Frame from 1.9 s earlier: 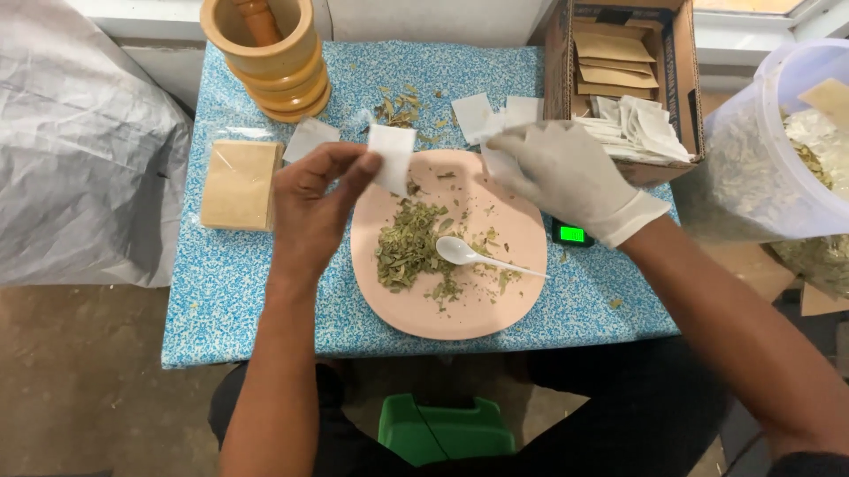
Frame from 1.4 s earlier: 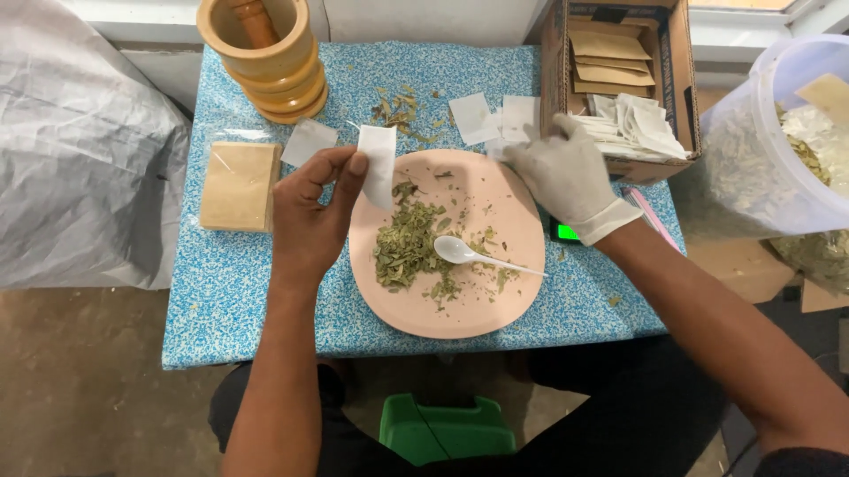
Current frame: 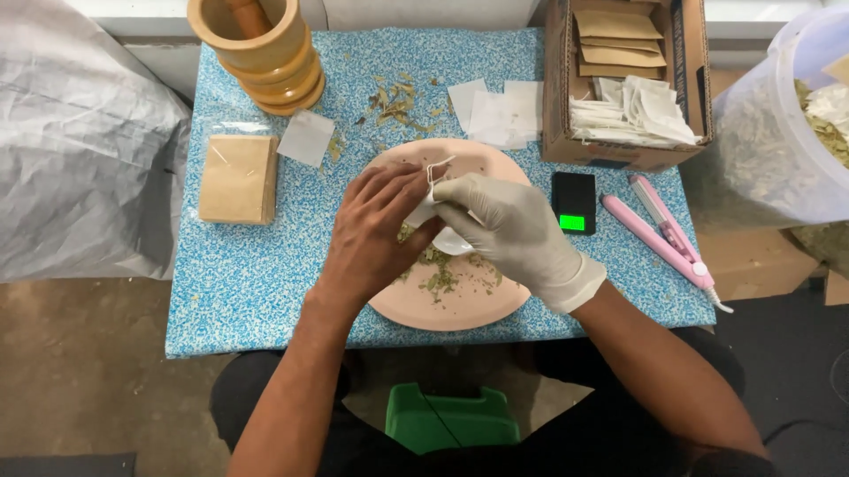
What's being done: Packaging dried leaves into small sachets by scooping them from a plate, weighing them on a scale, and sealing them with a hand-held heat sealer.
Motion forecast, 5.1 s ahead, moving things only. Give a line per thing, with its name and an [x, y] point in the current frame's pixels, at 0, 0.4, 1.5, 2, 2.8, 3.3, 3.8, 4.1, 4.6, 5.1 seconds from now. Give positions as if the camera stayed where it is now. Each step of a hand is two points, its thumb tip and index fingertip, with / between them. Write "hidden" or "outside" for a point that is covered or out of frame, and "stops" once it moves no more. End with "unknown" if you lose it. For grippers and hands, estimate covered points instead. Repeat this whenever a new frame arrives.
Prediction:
white drawstring sachet: [424, 208] [416, 194] [352, 251] [369, 256] [418, 251] [431, 252] [429, 238] [426, 236] [407, 225] [397, 222]
white plastic spoon: [458, 242] [458, 242] [442, 193] [455, 207] [478, 211] [462, 222] [449, 213] [448, 206] [498, 206] [457, 241]
left hand: [447, 218]/[442, 174] [419, 214]/[418, 183] [364, 274]/[358, 231] [383, 282]/[377, 240] [426, 278]/[423, 228] [434, 279]/[430, 241] [433, 266]/[420, 230] [435, 263]/[425, 217] [412, 253]/[417, 203] [407, 248]/[403, 185]
right hand: [440, 205]/[427, 194] [453, 215]/[447, 195] [468, 184]/[470, 186] [479, 200]/[470, 199] [512, 191]/[506, 195] [487, 201]/[482, 202] [545, 159]/[522, 208] [534, 152]/[521, 191] [529, 197]/[523, 194] [487, 234]/[484, 229]

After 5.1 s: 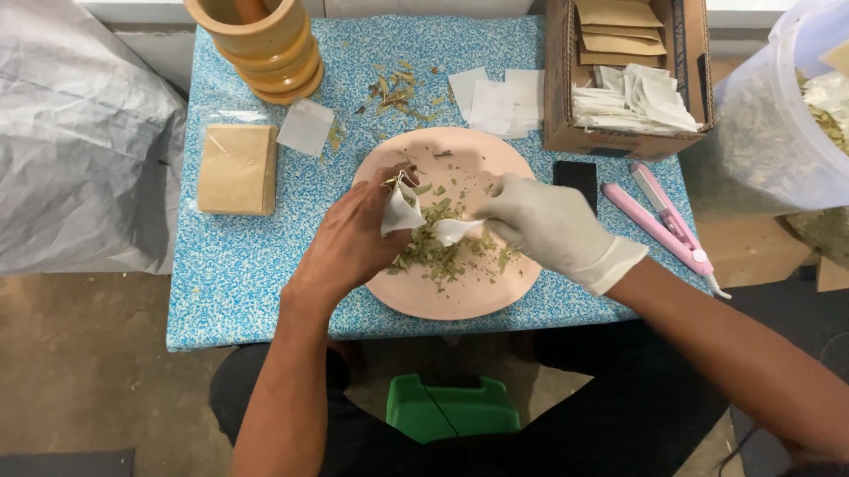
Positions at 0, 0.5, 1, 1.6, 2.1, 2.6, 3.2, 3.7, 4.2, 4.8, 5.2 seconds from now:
white drawstring sachet: [401, 211] [411, 216] [419, 217] [417, 214] [407, 203] [422, 202] [416, 192] [443, 168] [453, 168] [455, 174] [457, 184]
white plastic spoon: [462, 229] [480, 189] [468, 186] [456, 189] [461, 223] stops
left hand: [411, 236]/[406, 174] [420, 243]/[413, 183] [426, 244]/[416, 184] [425, 234]/[414, 180] [429, 222]/[412, 177] [442, 219]/[419, 182] [439, 203]/[413, 169] [440, 191]/[438, 126] [430, 186]/[435, 169] [429, 184]/[435, 170] [438, 190]/[446, 176]
right hand: [489, 222]/[487, 218] [522, 184]/[507, 180] [505, 178]/[496, 169] [523, 148]/[521, 167] [488, 228]/[491, 220] [436, 226]/[448, 189] [426, 203]/[438, 175] [474, 166]/[473, 154] [479, 171]/[474, 159] [454, 191]/[465, 144] [463, 172]/[464, 165]

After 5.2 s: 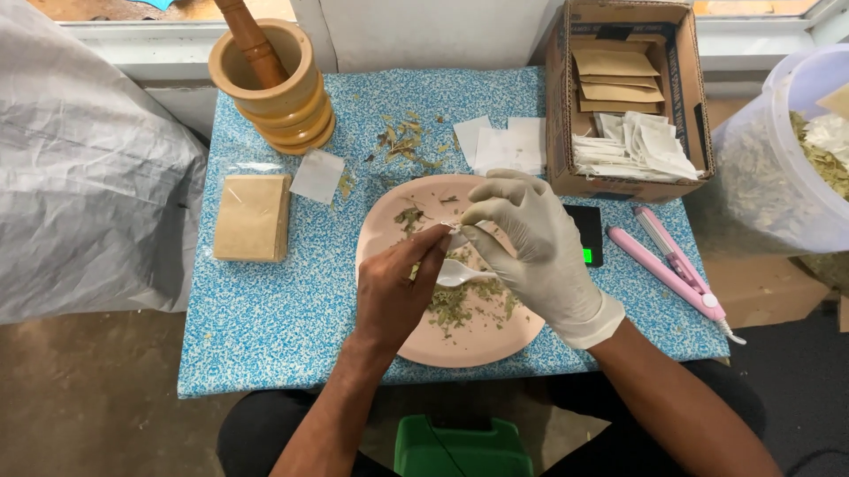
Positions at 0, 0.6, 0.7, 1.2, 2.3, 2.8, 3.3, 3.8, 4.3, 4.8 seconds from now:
white drawstring sachet: [459, 236] [458, 234] [460, 233] [458, 228] [443, 238] [451, 247] [395, 216] [324, 240] [329, 251] [364, 266]
white plastic spoon: [464, 273] [464, 273] [464, 273] [464, 273] [464, 273] [464, 273] [464, 273] [461, 275] [471, 300] [445, 261]
left hand: [441, 241]/[449, 228] [438, 240]/[443, 226] [437, 239]/[442, 225] [438, 238]/[443, 224] [448, 256]/[434, 191] [451, 263]/[451, 203] [406, 238]/[390, 182] [338, 252]/[314, 195] [345, 260]/[329, 206] [372, 282]/[359, 226]
right hand: [465, 225]/[465, 219] [481, 222]/[475, 207] [485, 216]/[476, 199] [470, 232]/[469, 224] [453, 250]/[447, 235] [456, 240]/[456, 231] [483, 245]/[491, 225] [489, 272]/[496, 271] [500, 287]/[501, 285] [472, 252]/[471, 253]

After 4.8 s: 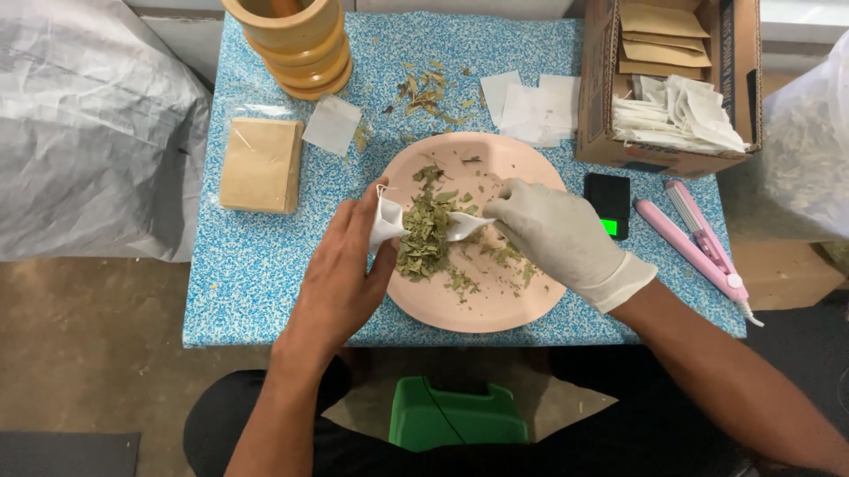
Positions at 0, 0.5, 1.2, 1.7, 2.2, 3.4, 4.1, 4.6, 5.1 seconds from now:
white drawstring sachet: [386, 223] [424, 229] [453, 223] [392, 185] [392, 187] [414, 195] [420, 195] [419, 198] [405, 198]
white plastic spoon: [467, 224] [500, 206] [498, 201] [486, 173] [454, 188] [521, 223] [525, 222] [544, 236] [497, 235]
left hand: [394, 240]/[382, 179] [420, 253]/[421, 190] [457, 243]/[450, 180] [406, 209]/[383, 143] [402, 209]/[382, 139] [425, 218]/[407, 150] [428, 221]/[412, 151] [427, 222]/[409, 152] [416, 222]/[395, 151]
right hand: [495, 217]/[493, 218] [537, 209]/[526, 199] [589, 176]/[569, 194] [524, 172]/[516, 160] [485, 176]/[479, 177] [549, 220]/[544, 217] [560, 220]/[552, 217] [578, 227]/[572, 226] [520, 227]/[524, 226]

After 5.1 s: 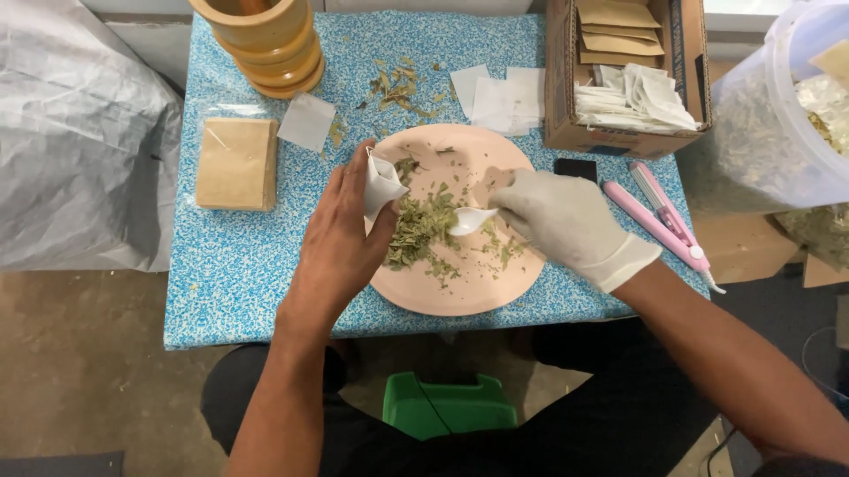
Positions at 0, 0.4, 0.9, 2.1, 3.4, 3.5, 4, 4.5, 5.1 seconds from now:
white drawstring sachet: [382, 186] [389, 196] [425, 201] [408, 188] [399, 188] stops
white plastic spoon: [474, 219] [462, 210] [484, 172] [496, 182] [488, 246] [489, 242] [496, 181] [496, 205] [500, 196]
left hand: [394, 208]/[369, 140] [394, 219]/[375, 153] [426, 226]/[413, 161] [419, 211]/[394, 145] [411, 208]/[387, 139] stops
right hand: [496, 210]/[500, 210] [484, 206]/[481, 200] [526, 170]/[512, 160] [530, 180]/[524, 177] [516, 242]/[507, 234] [518, 240]/[508, 230] [529, 182]/[519, 176] [526, 200]/[519, 193] [531, 190]/[524, 186]

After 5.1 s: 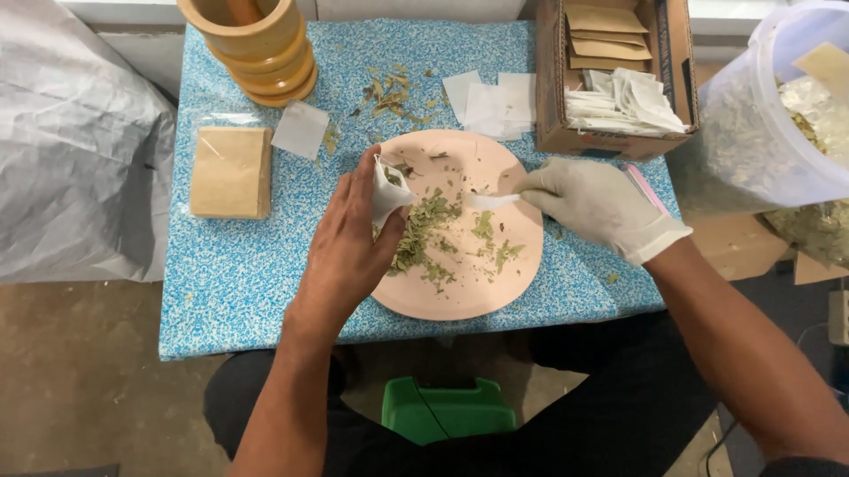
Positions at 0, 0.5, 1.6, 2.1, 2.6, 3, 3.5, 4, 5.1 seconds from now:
white drawstring sachet: [390, 189] [393, 191] [387, 192] [388, 192] [389, 192] [385, 189] [386, 191] [396, 197] [433, 190]
white plastic spoon: [492, 200] [526, 231] [509, 197] [512, 194] [513, 202] [473, 169] [444, 206] [435, 161] [434, 227]
left hand: [399, 215]/[373, 146] [406, 210]/[378, 145] [403, 213]/[374, 146] [403, 212]/[374, 147] [402, 213]/[373, 146] [398, 211]/[370, 147] [396, 215]/[366, 146] [413, 216]/[382, 148] [452, 229]/[404, 143]
right hand: [522, 193]/[516, 189] [560, 221]/[552, 221] [541, 191]/[531, 189] [541, 189]/[531, 186] [554, 189]/[540, 196] [501, 156]/[477, 154] [478, 199]/[466, 195] [489, 157]/[466, 146] [451, 208]/[452, 187]

